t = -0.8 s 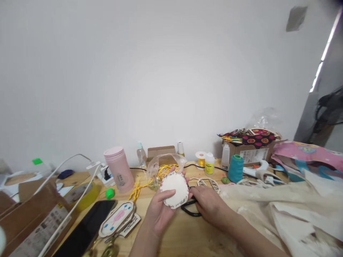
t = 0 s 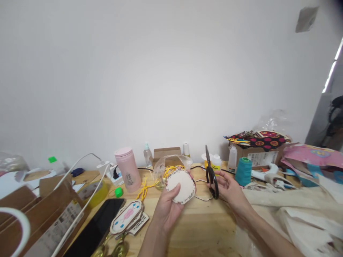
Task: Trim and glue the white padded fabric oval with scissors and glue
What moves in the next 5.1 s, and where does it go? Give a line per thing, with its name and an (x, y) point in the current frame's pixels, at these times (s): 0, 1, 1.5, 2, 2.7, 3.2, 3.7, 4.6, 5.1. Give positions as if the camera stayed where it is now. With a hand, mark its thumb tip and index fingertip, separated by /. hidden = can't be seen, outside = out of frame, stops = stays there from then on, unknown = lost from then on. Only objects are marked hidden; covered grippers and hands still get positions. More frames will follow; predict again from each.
white padded fabric oval with floral edge: (181, 187) (202, 197) (201, 195) (198, 196) (187, 228) (187, 234) (186, 235) (185, 233) (185, 242)
black-handled scissors: (211, 175) (230, 196) (229, 200) (228, 200) (221, 221) (220, 223) (222, 223) (221, 221) (222, 218)
left hand: (181, 182)/(179, 167) (206, 193)/(198, 176) (206, 191)/(197, 179) (204, 191)/(196, 179) (191, 222)/(181, 206) (191, 228)/(181, 211) (189, 230)/(179, 214) (189, 229)/(179, 215) (191, 237)/(176, 225)
right hand: (210, 184)/(214, 173) (223, 198)/(222, 188) (225, 202)/(222, 194) (226, 205)/(221, 194) (225, 228)/(215, 219) (224, 231)/(215, 221) (226, 233)/(216, 222) (226, 224)/(216, 216) (224, 227)/(215, 215)

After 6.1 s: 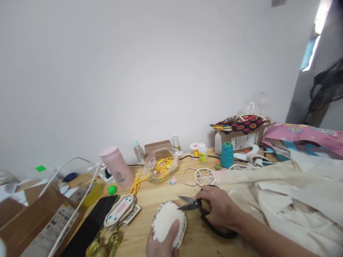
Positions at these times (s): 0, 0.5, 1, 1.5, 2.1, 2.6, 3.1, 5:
left hand: (177, 217)/(165, 209) (173, 223)/(161, 212) (173, 221)/(161, 211) (172, 221)/(161, 211) (172, 218)/(162, 212) (174, 218)/(161, 218) (172, 217)/(162, 214) unknown
right hand: (206, 213)/(197, 206) (205, 214)/(196, 207) (207, 214)/(198, 209) (206, 219)/(198, 212) (204, 216)/(196, 208) (206, 216)/(200, 212) (207, 214)/(205, 218) (197, 211)/(199, 202)

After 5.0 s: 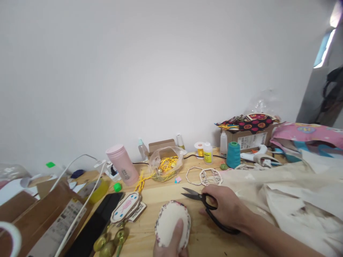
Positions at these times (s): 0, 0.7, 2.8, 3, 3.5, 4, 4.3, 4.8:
white padded fabric oval with floral edge: hidden (175, 221) (171, 228) (173, 226) (171, 228) (180, 226) (186, 225) (186, 230)
black-handled scissors: (208, 200) (208, 206) (208, 207) (208, 207) (208, 210) (208, 206) (210, 206) (220, 184)
right hand: (203, 211)/(205, 202) (206, 220)/(203, 205) (204, 212)/(202, 204) (205, 214)/(204, 207) (209, 209)/(206, 205) (202, 215)/(197, 208) (205, 212)/(199, 211) (215, 186)/(210, 182)

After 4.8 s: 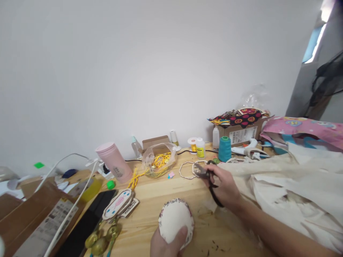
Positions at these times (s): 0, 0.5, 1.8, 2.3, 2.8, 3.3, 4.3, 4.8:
white padded fabric oval with floral edge: (176, 223) (167, 220) (166, 217) (167, 218) (168, 224) (169, 220) (167, 221) (167, 221)
black-handled scissors: (209, 177) (202, 181) (197, 203) (199, 201) (204, 190) (202, 196) (200, 201) (199, 194)
left hand: (187, 221)/(176, 211) (176, 220)/(167, 204) (174, 213)/(160, 203) (175, 214)/(163, 204) (176, 219)/(165, 213) (174, 215)/(164, 207) (177, 217)/(163, 206) unknown
right hand: (205, 179)/(199, 176) (196, 183)/(193, 181) (197, 209)/(193, 201) (195, 207)/(195, 201) (198, 195)/(199, 187) (198, 201)/(195, 195) (198, 208)/(194, 201) (196, 202)/(194, 191)

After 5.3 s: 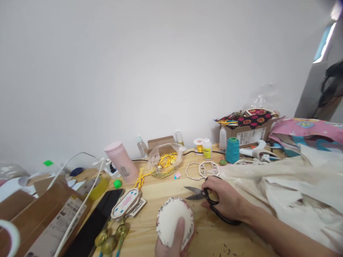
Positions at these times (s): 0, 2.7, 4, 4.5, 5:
white padded fabric oval with floral edge: (175, 223) (183, 226) hidden hidden hidden
black-handled scissors: (210, 195) (209, 198) (209, 203) (215, 184) (214, 184)
left hand: (183, 217)/(170, 209) (189, 221)/(176, 211) unknown
right hand: (205, 205)/(203, 194) (205, 203)/(202, 196) (208, 207)/(203, 201) (209, 187)/(207, 180) (207, 188)/(205, 180)

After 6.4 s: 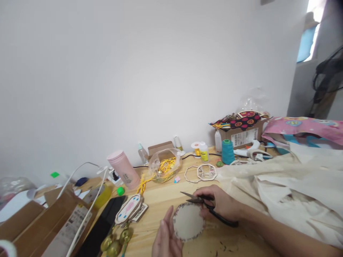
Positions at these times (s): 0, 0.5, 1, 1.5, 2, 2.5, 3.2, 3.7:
white padded fabric oval with floral edge: (189, 221) (188, 214) (175, 206) (186, 213) (186, 213) (186, 215) (182, 213) (186, 216)
black-handled scissors: (207, 203) (208, 197) (208, 195) (207, 202) (209, 204) (209, 206) (208, 199) (209, 204)
left hand: (162, 217)/(170, 208) (181, 218)/(175, 207) (177, 210)/(177, 203) (184, 219)/(187, 210) (185, 218)/(190, 212) (186, 218)/(191, 211) (183, 217)/(183, 212) (184, 219)/(189, 214)
right hand: (203, 216)/(194, 205) (201, 211)/(196, 199) (202, 206)/(199, 193) (203, 207)/(198, 196) (205, 211)/(198, 199) (207, 212)/(199, 204) (204, 213)/(201, 197) (207, 213)/(201, 202)

